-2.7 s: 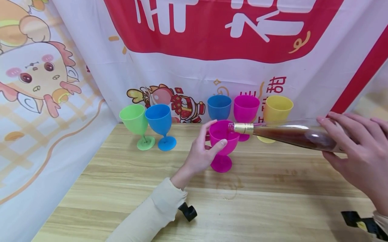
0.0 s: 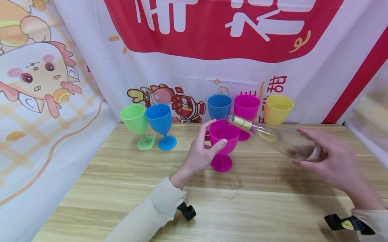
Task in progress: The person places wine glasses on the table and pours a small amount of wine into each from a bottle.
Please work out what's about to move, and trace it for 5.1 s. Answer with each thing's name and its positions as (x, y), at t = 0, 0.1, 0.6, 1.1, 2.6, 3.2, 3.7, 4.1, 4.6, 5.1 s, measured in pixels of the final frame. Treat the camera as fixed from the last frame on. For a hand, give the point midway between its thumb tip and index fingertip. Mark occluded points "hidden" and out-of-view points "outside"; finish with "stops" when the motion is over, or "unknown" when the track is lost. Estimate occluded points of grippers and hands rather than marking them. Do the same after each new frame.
clear glass wine bottle: (283, 141) (283, 141) (290, 137) (289, 136) (294, 136) (293, 136) (291, 137) stops
pink plastic wine glass: (224, 143) (223, 143) (215, 137) (198, 129) (194, 117) stops
blue plastic wine glass: (161, 125) (161, 125) (161, 125) (161, 125) (161, 125) (161, 125) (161, 125) (161, 125) (167, 122) (168, 120)
left hand: (218, 130) (217, 130) (208, 124) (193, 115) (186, 108) (185, 128) (161, 132) (157, 125) (159, 120) (161, 113)

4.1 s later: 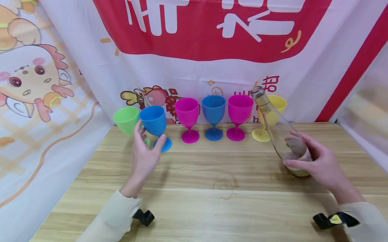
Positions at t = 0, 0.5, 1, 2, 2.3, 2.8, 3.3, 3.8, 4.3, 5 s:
blue plastic wine glass: (155, 126) (161, 124) (162, 122) (163, 124) (165, 126) (180, 137) (199, 141) (207, 143) stops
left hand: (150, 127) (153, 122) (154, 115) (155, 111) (157, 113) (173, 122) (193, 128) (202, 129) stops
right hand: (283, 145) (284, 145) (284, 145) (283, 146) (283, 145) (283, 146) (288, 144) (292, 139) (294, 138) (296, 138)

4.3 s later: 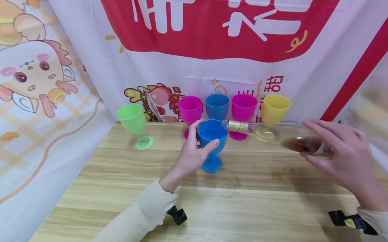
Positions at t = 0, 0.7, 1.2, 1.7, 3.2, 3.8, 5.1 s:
clear glass wine bottle: (289, 136) (290, 136) (292, 135) (295, 134) stops

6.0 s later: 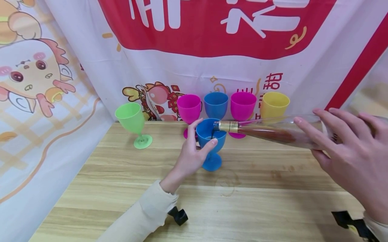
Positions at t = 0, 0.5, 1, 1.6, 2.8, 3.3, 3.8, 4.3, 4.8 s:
clear glass wine bottle: (295, 132) (291, 132) (279, 136) (271, 140) (283, 133) stops
blue plastic wine glass: (211, 142) (212, 141) (211, 142) (211, 142) (174, 134) (170, 128) (169, 122) (168, 119) (168, 119)
left hand: (207, 128) (207, 129) (206, 129) (205, 128) (168, 119) (164, 114) (162, 109) (160, 105) (157, 108)
right hand: (303, 136) (300, 136) (289, 140) (277, 148) (286, 140) stops

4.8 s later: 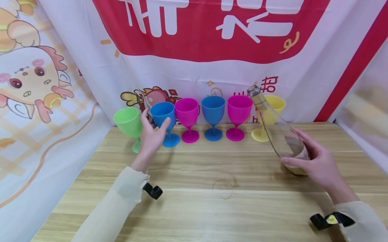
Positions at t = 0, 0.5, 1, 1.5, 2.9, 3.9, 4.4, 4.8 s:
green plastic wine glass: (130, 126) (130, 126) (130, 126) (131, 128) (144, 134) (180, 141) (192, 143) (199, 145)
left hand: (155, 112) (142, 126) (115, 125) (120, 120) (135, 124) (172, 129) (184, 129) (191, 129)

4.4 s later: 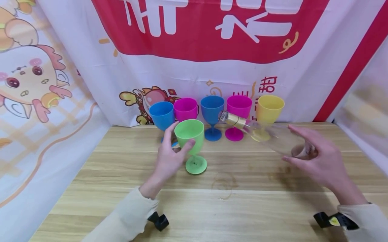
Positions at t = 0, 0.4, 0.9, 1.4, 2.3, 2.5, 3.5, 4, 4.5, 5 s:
clear glass wine bottle: (276, 138) (276, 137) (277, 136) (278, 136) (281, 135) (282, 135) (288, 134) stops
green plastic wine glass: (191, 143) (198, 145) (202, 146) (204, 147) stops
left hand: (183, 129) (191, 129) (196, 130) (198, 132) (200, 134) stops
right hand: (284, 144) (283, 141) (286, 139) (286, 138) (289, 137) (290, 137) (294, 137) (294, 135) stops

